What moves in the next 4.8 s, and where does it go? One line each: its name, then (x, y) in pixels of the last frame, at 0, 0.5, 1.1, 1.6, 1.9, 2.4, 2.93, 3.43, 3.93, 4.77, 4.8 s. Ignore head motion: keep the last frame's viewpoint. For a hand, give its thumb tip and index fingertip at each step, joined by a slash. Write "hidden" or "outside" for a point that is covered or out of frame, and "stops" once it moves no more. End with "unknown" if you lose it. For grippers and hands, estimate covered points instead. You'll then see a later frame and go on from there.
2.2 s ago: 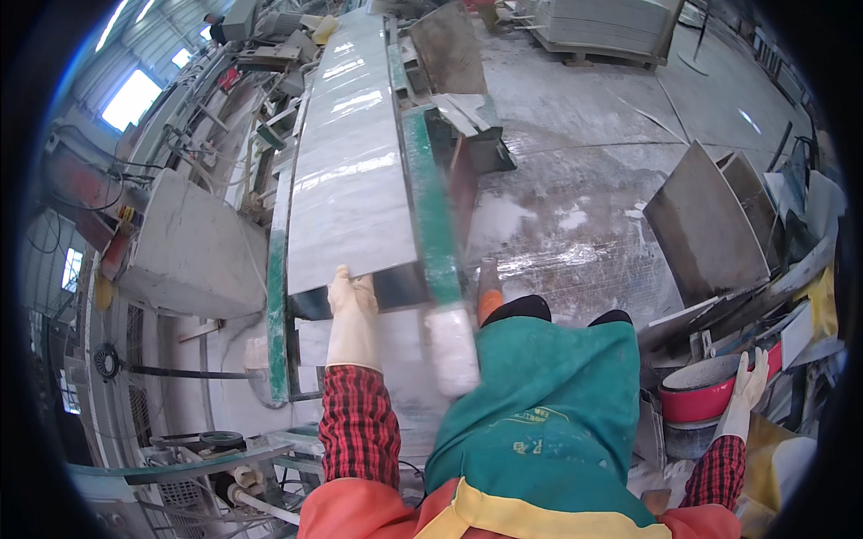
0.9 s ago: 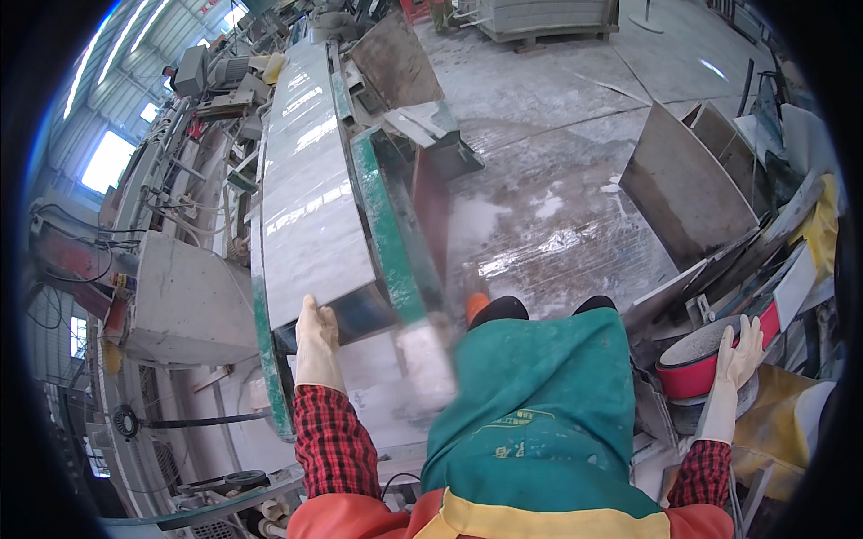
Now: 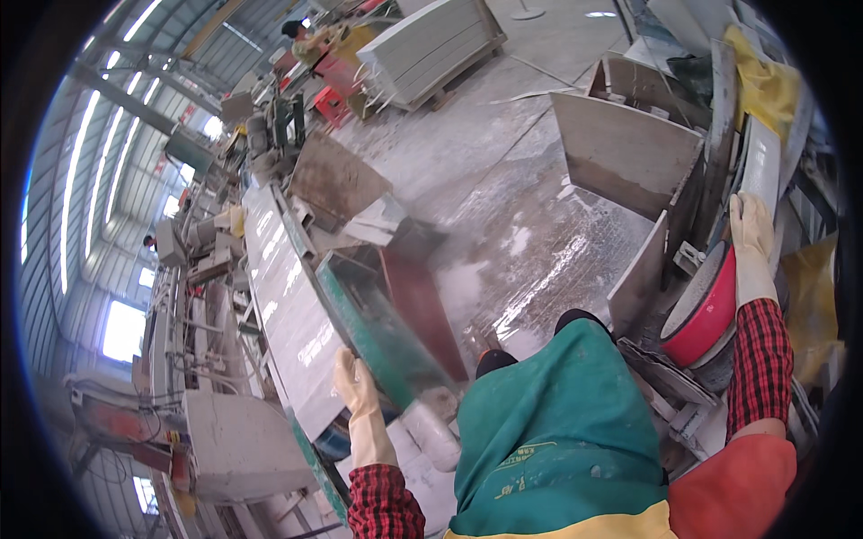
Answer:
white marble tile: (759, 182) (759, 182) (759, 182) (759, 182) (759, 182) (759, 182) (759, 182) (759, 182) (759, 182) (756, 205) (756, 204)
left hand: (362, 360)/(347, 349) (390, 352)/(375, 334) (390, 350)/(376, 332) (392, 349)/(377, 332) (393, 350)/(378, 332) (393, 353)/(378, 332) (391, 350)/(379, 332) (394, 352)/(379, 331) (394, 351)/(379, 331) (393, 350)/(384, 333) (393, 350)/(385, 334)
right hand: (739, 199)/(747, 195) (749, 202)/(760, 190) (748, 208)/(759, 193) (747, 214)/(758, 198) (745, 217)/(757, 201) (741, 222)/(755, 208) (742, 228)/(754, 212) (739, 233)/(750, 217) (737, 239)/(747, 224) (731, 252)/(739, 238) (731, 253)/(739, 238)

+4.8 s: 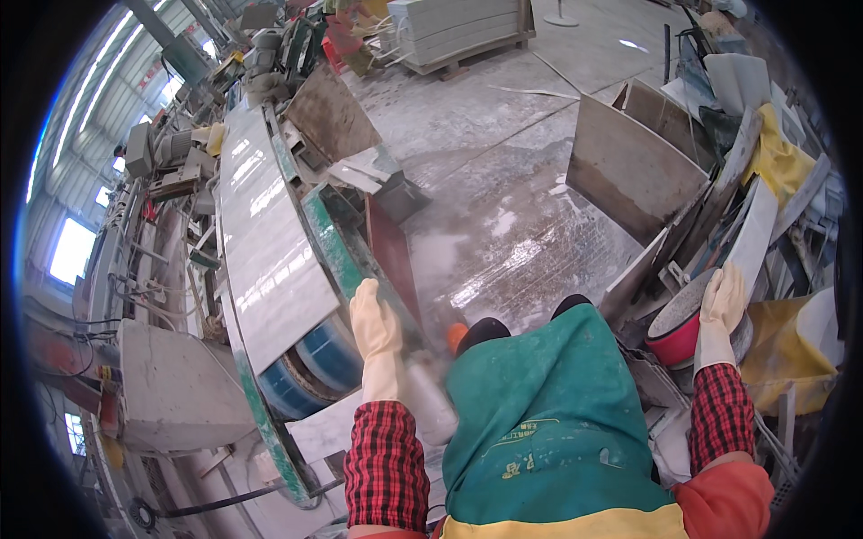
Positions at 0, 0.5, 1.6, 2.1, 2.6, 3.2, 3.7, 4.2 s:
white marble tile: (752, 237) (752, 239) (461, 215) (302, 364) (303, 346) (300, 349) (299, 331) (299, 331)
left hand: (381, 303)/(376, 284) (386, 302)/(386, 299) (395, 297)/(400, 274) (302, 374)/(307, 362) (299, 358)/(306, 351) (297, 353)/(316, 360) (314, 355)/(311, 353) (389, 304)/(376, 283)
right hand: (723, 272)/(730, 262) (717, 274)/(734, 261) (539, 291)/(500, 228) (440, 304)/(409, 286) (737, 254)/(748, 242) (732, 268)/(742, 259) (738, 242)/(751, 229) (738, 235)/(744, 242)

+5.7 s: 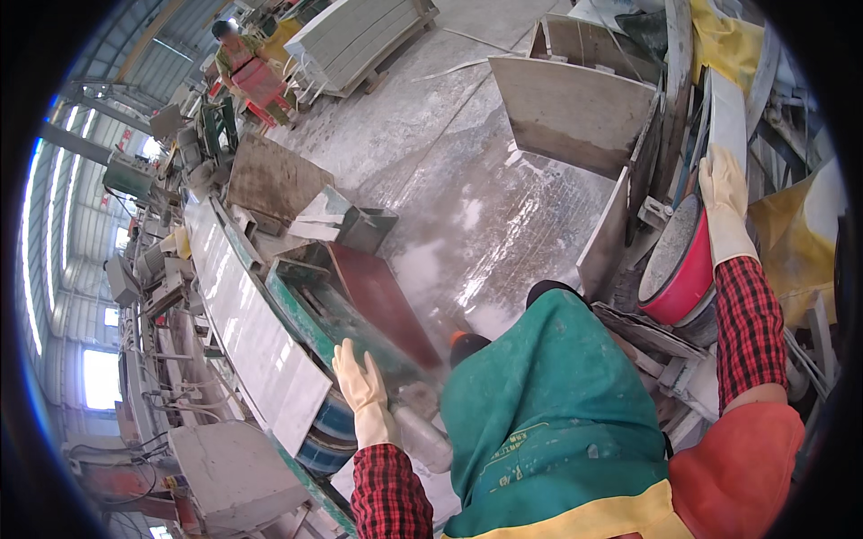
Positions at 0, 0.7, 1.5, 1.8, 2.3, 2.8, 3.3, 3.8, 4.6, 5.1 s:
white marble tile: (727, 132) (727, 132) (727, 132) (727, 132) (727, 132) (724, 147) (711, 131) (302, 409) (315, 416) (311, 418)
left hand: (366, 355)/(349, 341) (367, 353)/(349, 340) (366, 354)/(349, 341) (366, 353)/(349, 340) (367, 353)/(349, 340) (366, 354)/(350, 342) (364, 353)/(350, 342) (340, 393)/(339, 372) (324, 426)/(330, 417) (319, 428)/(324, 417)
right hand: (709, 159)/(717, 145) (709, 167)/(716, 152) (705, 177)/(713, 162) (704, 180)/(711, 166) (703, 187)/(709, 174) (709, 199)/(720, 183) (695, 159)/(694, 144) (397, 379)/(352, 378) (677, 172)/(677, 144) (708, 185)/(716, 166)

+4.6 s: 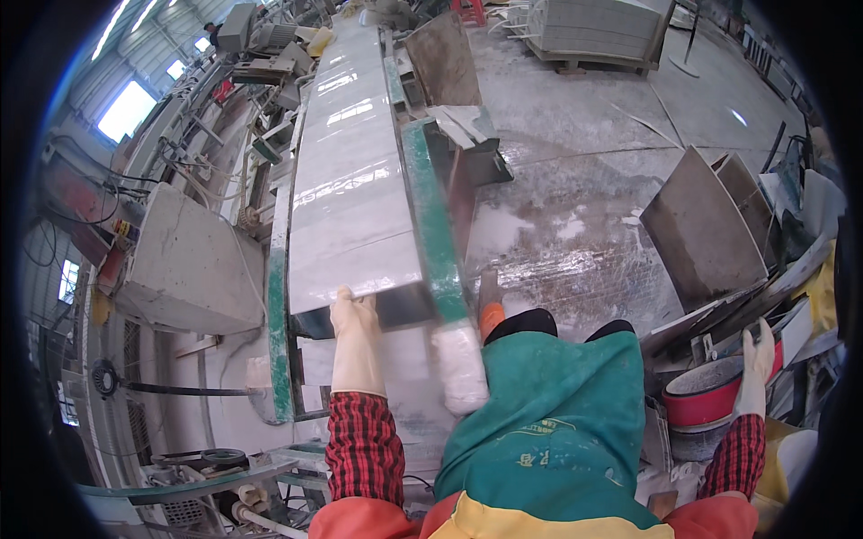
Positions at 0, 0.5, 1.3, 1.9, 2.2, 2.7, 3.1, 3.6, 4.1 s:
white marble tile: (355, 271) (352, 269) (353, 270) (352, 267) (351, 266) (357, 258) (374, 258) stops
left hand: (340, 287)/(350, 283) (335, 284)/(348, 279) (330, 284)/(347, 288) (327, 280)/(344, 280) (324, 279)/(343, 281) (328, 278)/(341, 282) (385, 236)/(377, 225) (454, 252)/(447, 226) (448, 254)/(444, 228)
right hand: (748, 335)/(761, 319) (753, 362)/(766, 357) (746, 369)/(760, 361) (742, 374)/(757, 365) (739, 375)/(754, 366) (758, 359)/(776, 352) (767, 338)/(777, 341) (769, 346)/(772, 347) (768, 346)/(772, 340)

